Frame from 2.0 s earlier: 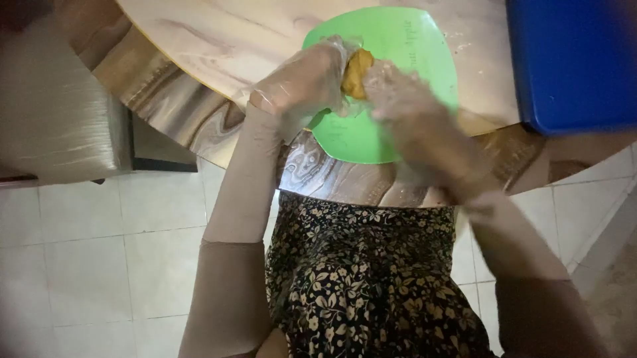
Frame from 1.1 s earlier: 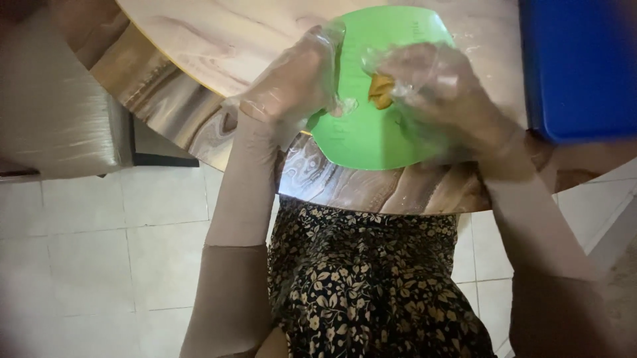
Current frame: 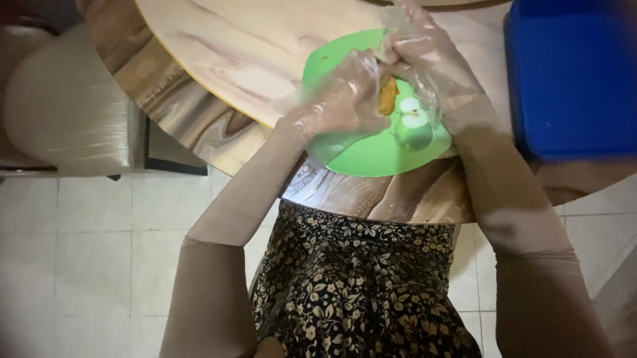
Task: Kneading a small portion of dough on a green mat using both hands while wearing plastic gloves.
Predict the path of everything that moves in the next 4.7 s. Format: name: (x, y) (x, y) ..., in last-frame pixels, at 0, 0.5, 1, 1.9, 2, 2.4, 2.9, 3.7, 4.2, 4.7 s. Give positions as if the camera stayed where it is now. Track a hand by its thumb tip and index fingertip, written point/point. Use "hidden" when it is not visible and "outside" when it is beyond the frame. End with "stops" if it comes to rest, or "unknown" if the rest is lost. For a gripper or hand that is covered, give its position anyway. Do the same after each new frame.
orange-brown dough lump: (384, 94) (384, 100) (388, 89) (378, 109) (385, 107) (388, 92) (395, 104) (394, 105) (380, 95) (381, 90)
left hand: (382, 117)/(377, 69) (382, 110)/(383, 87) (370, 115)/(382, 76) (366, 98)/(381, 71) (362, 90)/(377, 68) (337, 108)/(349, 93) (342, 107)/(355, 83) (345, 115)/(361, 84) (339, 105)/(349, 84) (337, 103)/(342, 86)
right hand: (388, 52)/outside (415, 35)/(388, 38) (469, 99)/(481, 99) (526, 106)/(406, 91) (522, 94)/(404, 88) (427, 78)/(392, 95) (390, 93)/(383, 85) (407, 129)/(401, 34) (455, 89)/(404, 70) (401, 76)/(398, 72)

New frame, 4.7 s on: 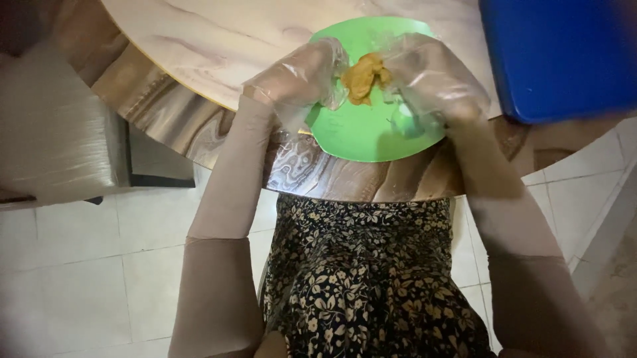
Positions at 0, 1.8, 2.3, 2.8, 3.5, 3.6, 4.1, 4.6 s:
orange-brown dough lump: (365, 78) (373, 88) (362, 82) (364, 77) (364, 77) (364, 82) (379, 69) (398, 52)
left hand: (324, 95)/(327, 78) (324, 99)/(333, 66) (333, 105)/(340, 60) (391, 78)/(388, 70) (335, 79)/(321, 75) (314, 88)/(311, 78) (333, 109)/(308, 76) (333, 108)/(327, 76)
right hand: (385, 61)/(382, 57) (406, 97)/(394, 65) (349, 110)/(356, 49) (434, 39)/outside (366, 90)/(372, 15) (340, 112)/(364, 28) (379, 83)/(375, 39) (401, 48)/(403, 16)

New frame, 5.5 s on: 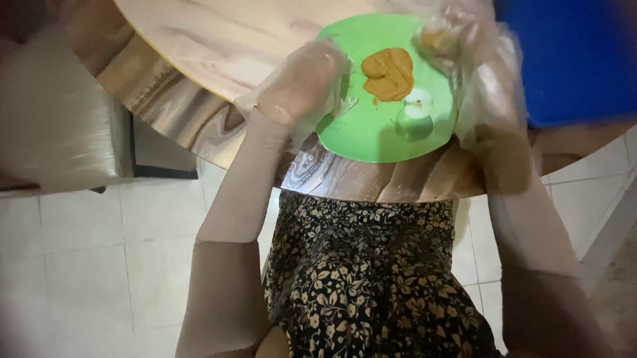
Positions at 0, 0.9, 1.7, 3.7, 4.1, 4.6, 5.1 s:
orange-brown dough lump: (388, 75) (388, 77) (381, 79) (376, 77) (380, 90) (388, 82) (379, 76)
left hand: (331, 80)/(337, 85) (325, 123)/(338, 83) (351, 83)/(350, 58) (332, 86)/(355, 61) (319, 89)/(344, 59) (331, 100)/(348, 57) (330, 100)/(338, 78)
right hand: (473, 15)/(444, 46) (410, 51)/(420, 46) (400, 59)/(407, 55) (405, 118)/(385, 31) (378, 79)/(386, 84) (396, 48)/(380, 61) (373, 99)/(390, 53)

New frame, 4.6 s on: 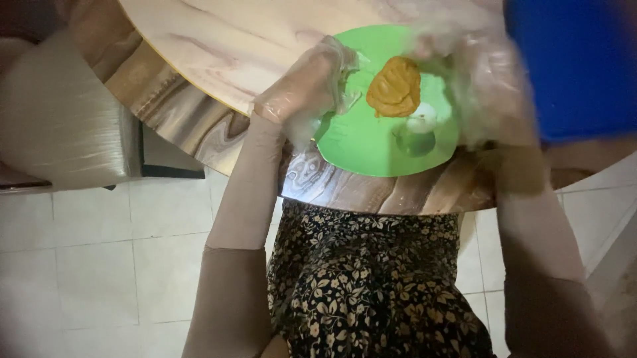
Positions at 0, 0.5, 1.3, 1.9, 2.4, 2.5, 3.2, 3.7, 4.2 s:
orange-brown dough lump: (394, 87) (385, 81) (381, 77) (388, 78) (395, 81) (396, 82) (380, 85) (385, 86) (389, 86)
left hand: (337, 104)/(354, 60) (336, 103)/(344, 81) (347, 102)/(357, 73) (337, 79)/(357, 74) (332, 105)/(352, 79) (334, 106)/(354, 77) (428, 102)/(449, 107) (419, 117)/(405, 118) (356, 82)/(364, 91)
right hand: (403, 54)/(387, 66) (379, 104)/(397, 58) (376, 102)/(388, 81) (443, 86)/(401, 56) (381, 129)/(373, 115) (379, 139)/(374, 135) (471, 37)/outside (428, 51)/(439, 2) (402, 101)/(404, 67)

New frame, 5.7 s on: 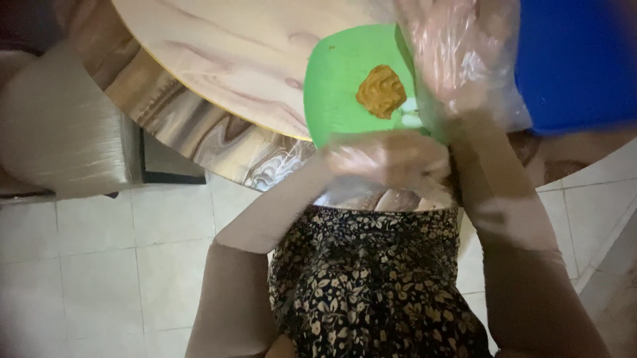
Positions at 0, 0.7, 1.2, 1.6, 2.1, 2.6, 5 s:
orange-brown dough lump: (381, 92) (381, 86) (374, 99) (384, 93) (371, 88) (375, 87) (403, 93)
left hand: (446, 190)/(417, 180) (320, 95)/(328, 92) (316, 98)/(329, 95) (313, 97)/(336, 90) (321, 98)/(330, 93) (331, 108)/(335, 90) (386, 77)/(389, 69)
right hand: (484, 52)/outside (369, 91)/(362, 89) (395, 110)/(381, 74) (405, 87)/(406, 46) (379, 103)/(393, 68) (403, 78)/(400, 74) (406, 41)/(398, 30)

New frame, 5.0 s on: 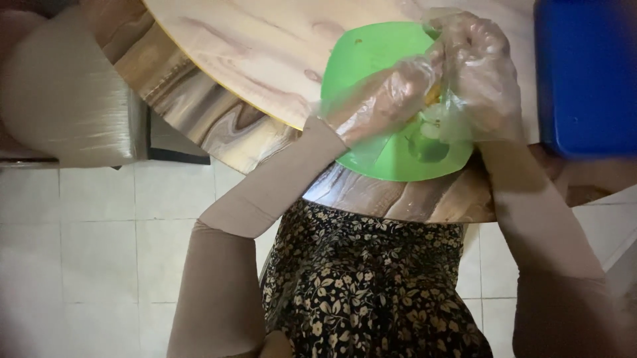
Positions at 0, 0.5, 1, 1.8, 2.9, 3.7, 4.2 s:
orange-brown dough lump: (431, 94) (411, 88) (394, 96) (383, 86) (407, 99) (400, 91) (393, 81)
left hand: (412, 75)/(418, 67) (405, 110)/(394, 86) (387, 86)/(382, 98) (332, 106)/(356, 86) (387, 106)/(392, 84) (365, 110)/(362, 98) (382, 108)/(378, 83)
right hand: (443, 39)/(435, 26) (424, 116)/(422, 69) (406, 94)/(393, 93) (380, 78)/(366, 75) (429, 74)/(414, 69) (414, 107)/(400, 75) (487, 117)/(444, 66)

